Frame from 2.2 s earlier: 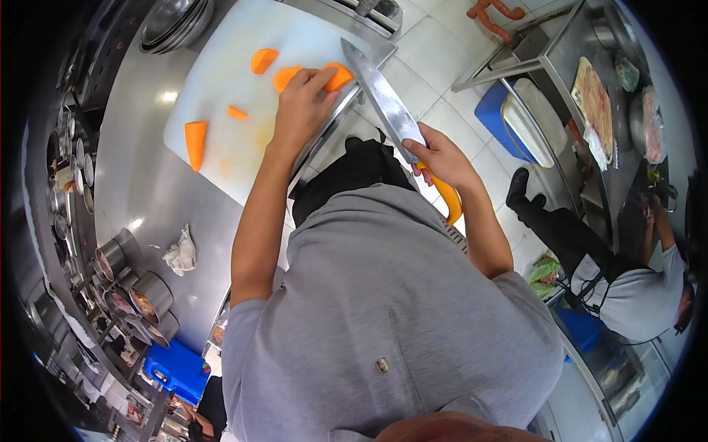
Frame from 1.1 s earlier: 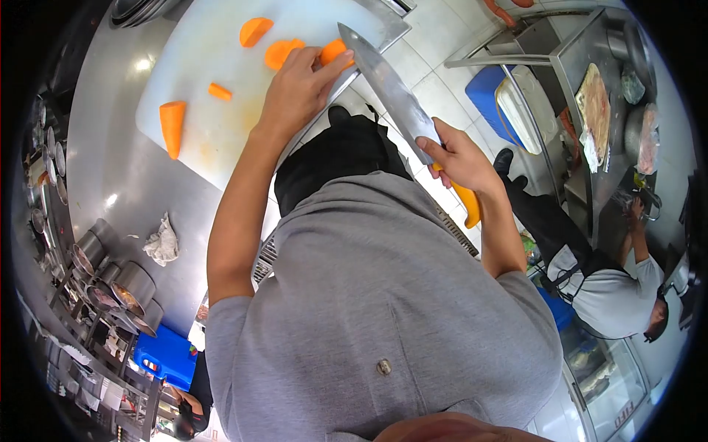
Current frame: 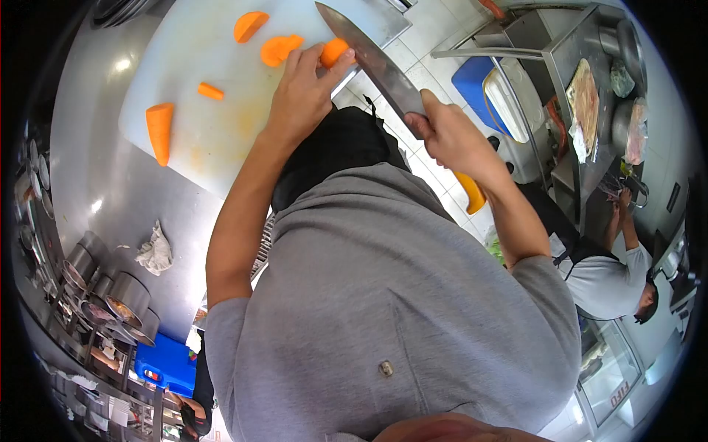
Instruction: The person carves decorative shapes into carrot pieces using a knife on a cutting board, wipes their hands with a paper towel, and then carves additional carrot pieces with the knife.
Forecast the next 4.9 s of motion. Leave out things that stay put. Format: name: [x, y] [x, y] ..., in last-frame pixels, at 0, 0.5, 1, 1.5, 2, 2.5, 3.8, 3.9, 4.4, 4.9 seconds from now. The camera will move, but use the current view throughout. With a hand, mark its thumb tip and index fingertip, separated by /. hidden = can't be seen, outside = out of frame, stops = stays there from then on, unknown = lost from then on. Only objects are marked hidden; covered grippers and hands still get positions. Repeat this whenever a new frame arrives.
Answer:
large knife with yellow handle: [405, 99] [410, 99] [427, 87] [398, 119] [399, 118] [394, 110] [396, 96] [397, 97] [400, 86] [398, 90]
carved carrot chunk: [334, 52] [336, 52] [342, 52] [349, 49] stops
left hand: [322, 78]/[355, 53] [322, 78]/[357, 57] [329, 74]/[357, 56] [332, 72]/[365, 53] [331, 73]/[374, 52] stops
right hand: [409, 109]/[427, 115] [411, 109]/[429, 107] [420, 107]/[430, 107] [402, 132]/[392, 139] [404, 135]/[395, 139] [397, 123]/[391, 134] [400, 110]/[400, 124] [401, 109]/[402, 125] [403, 96]/[408, 109] [397, 99]/[403, 109]

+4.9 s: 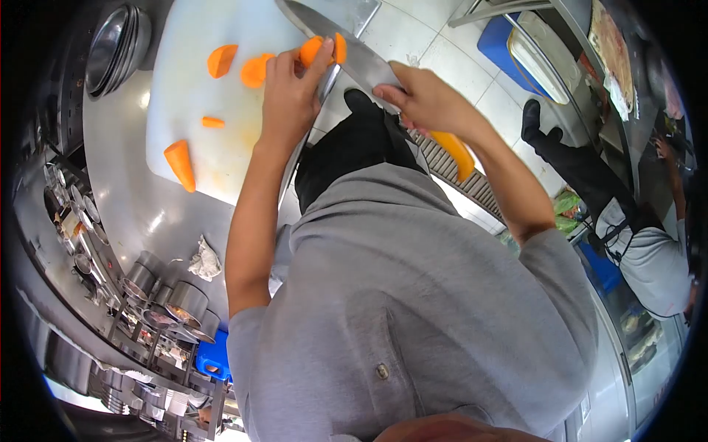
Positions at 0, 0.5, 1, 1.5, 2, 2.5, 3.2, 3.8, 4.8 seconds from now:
large knife with yellow handle: [378, 77] [374, 61] [315, 44] [387, 91] [378, 92] [385, 53] [346, 62] [386, 81] [386, 102]
carved carrot chunk: [314, 51] [284, 60] [278, 65] [308, 50] [305, 52] [282, 50] [234, 53] [302, 43] [298, 47]
left hand: [309, 78]/[337, 44] [287, 79]/[265, 50] [284, 85]/[261, 56] [310, 69]/[291, 46] [307, 71]/[314, 37] [284, 69]/[269, 43] [244, 59]/[238, 46] [309, 38]/[295, 51] [302, 36]/[284, 55]
right hand: [378, 87]/[392, 95] [381, 77]/[386, 84] [332, 66]/[340, 56] [395, 109]/[390, 109] [379, 102]/[395, 111] [393, 72]/[396, 69] [386, 107]/[367, 74] [402, 100]/[393, 76] [401, 123]/[414, 131]

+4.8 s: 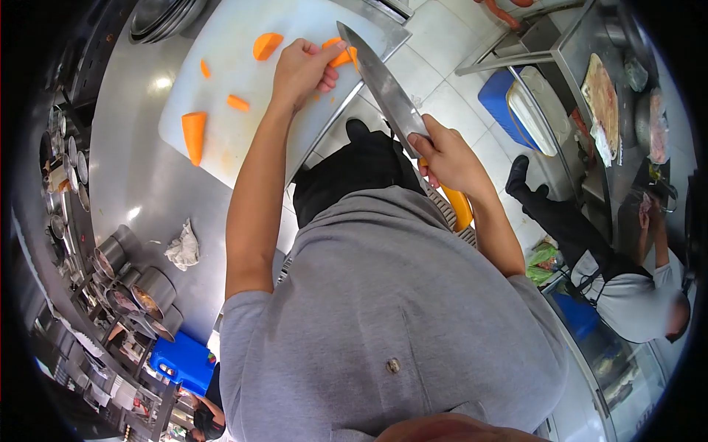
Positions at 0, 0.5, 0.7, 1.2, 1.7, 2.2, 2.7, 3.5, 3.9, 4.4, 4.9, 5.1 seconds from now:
large knife with yellow handle: [403, 115] [408, 117] [408, 112] [397, 117] [388, 114] [405, 124] [403, 124] [401, 121] [399, 107] [395, 89] [383, 89] [394, 86]
left hand: [344, 44]/[322, 58] [348, 44]/[325, 57] [347, 45]/[324, 57] [348, 45]/[324, 57] [348, 47]/[324, 59] [349, 44]/[326, 56] [357, 44]/[333, 57] stops
right hand: [412, 134]/[422, 145] [414, 135]/[428, 145] [417, 128]/[431, 136] [399, 138]/[413, 135] [393, 141]/[405, 139] [410, 139]/[408, 145] [408, 141]/[404, 150] [408, 140]/[406, 148] [402, 120]/[400, 130] [396, 98]/[403, 112] [384, 102]/[390, 111] [398, 96]/[406, 108]

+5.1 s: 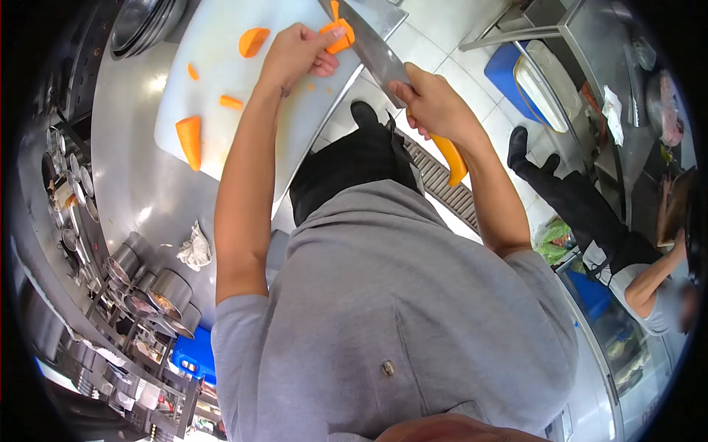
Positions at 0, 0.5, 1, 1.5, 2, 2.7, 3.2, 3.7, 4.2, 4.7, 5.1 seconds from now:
large knife with yellow handle: [389, 73] [408, 71] [466, 79] [465, 82] [337, 52] [407, 83] [363, 70] [349, 71] [354, 69] [352, 65] [343, 65]
carved carrot chunk: [337, 36] [353, 6] outside outside [196, 127] [129, 195] [117, 232] [131, 243] [140, 236] [144, 249] [136, 239]
left hand: [346, 29]/[324, 42] [323, 32]/[314, 0] outside [391, 8]/outside [195, 130]/[191, 112] [134, 193]/[108, 191] [121, 224]/[98, 235] [138, 231]/[109, 247] [148, 232]/[123, 245] [132, 261]/[124, 240] [118, 245]/[120, 222]
right hand: [394, 84]/[405, 96] [410, 76]/[407, 83] [461, 100]/[452, 95] [460, 102]/[453, 97] [372, 87]/[349, 57] [428, 119]/[416, 88] [392, 111]/[375, 76] [379, 111]/[361, 78] [385, 113]/[369, 78] [385, 110]/[368, 75] [380, 108]/[361, 74]

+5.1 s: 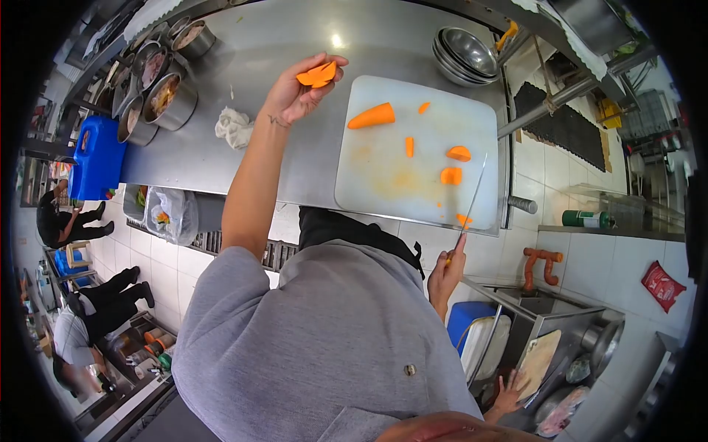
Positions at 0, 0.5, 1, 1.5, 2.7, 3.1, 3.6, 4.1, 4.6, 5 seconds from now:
large knife with yellow handle: [466, 221] [462, 224] [464, 227] [468, 228] [458, 224] [457, 225] [447, 237] [429, 265] [431, 271] [435, 276]
carved carrot chunk: [317, 75] [330, 76] [364, 95] [369, 95] [379, 116] [391, 130] [416, 186] [412, 198] [418, 201] [419, 207]
left hand: [317, 53]/[344, 62] [330, 56]/[352, 67] [365, 75]/[380, 91] [371, 68]/[390, 90] [376, 116]/[388, 111] [394, 137]/[401, 120] [414, 195]/[419, 178] [403, 207]/[421, 201] [407, 209]/[427, 206] [407, 213]/[429, 214]
right hand: [445, 254]/[466, 235] [442, 255]/[461, 237] [444, 257]/[463, 237] [447, 258]/[465, 238] [442, 258]/[460, 237] [441, 261]/[459, 239] [438, 264]/[455, 241] [431, 292]/[440, 258] [435, 296]/[440, 264] [442, 303]/[447, 270]

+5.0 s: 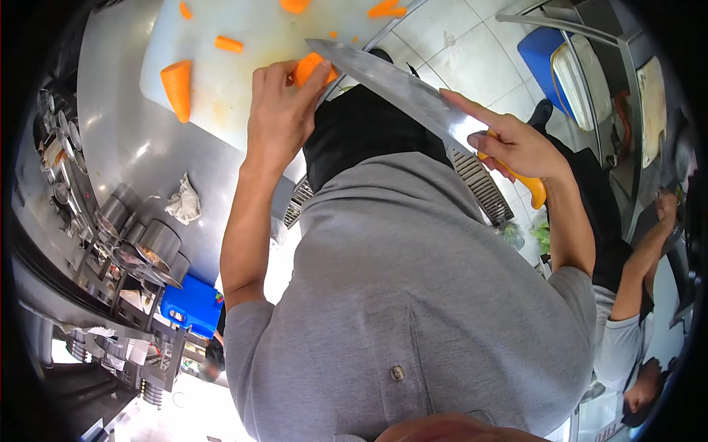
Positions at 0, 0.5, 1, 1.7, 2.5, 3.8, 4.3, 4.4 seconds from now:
large knife with yellow handle: [436, 113] [456, 103] [414, 126] [467, 131] [448, 67] [456, 53] [457, 43] [460, 41]
carved carrot chunk: [314, 71] [315, 70] [314, 72] [345, 43] outside outside stops
left hand: [317, 89]/[332, 63] [315, 91]/[334, 63] [319, 91]/[334, 63] [341, 59]/[367, 35] outside outside stops
right hand: [479, 137]/[442, 92] [498, 125]/[450, 77] [448, 163]/[430, 110] [463, 165]/[474, 120] [462, 83]/[454, 51] [472, 74]/[457, 49] [474, 62]/[457, 41] [477, 59]/[461, 37]

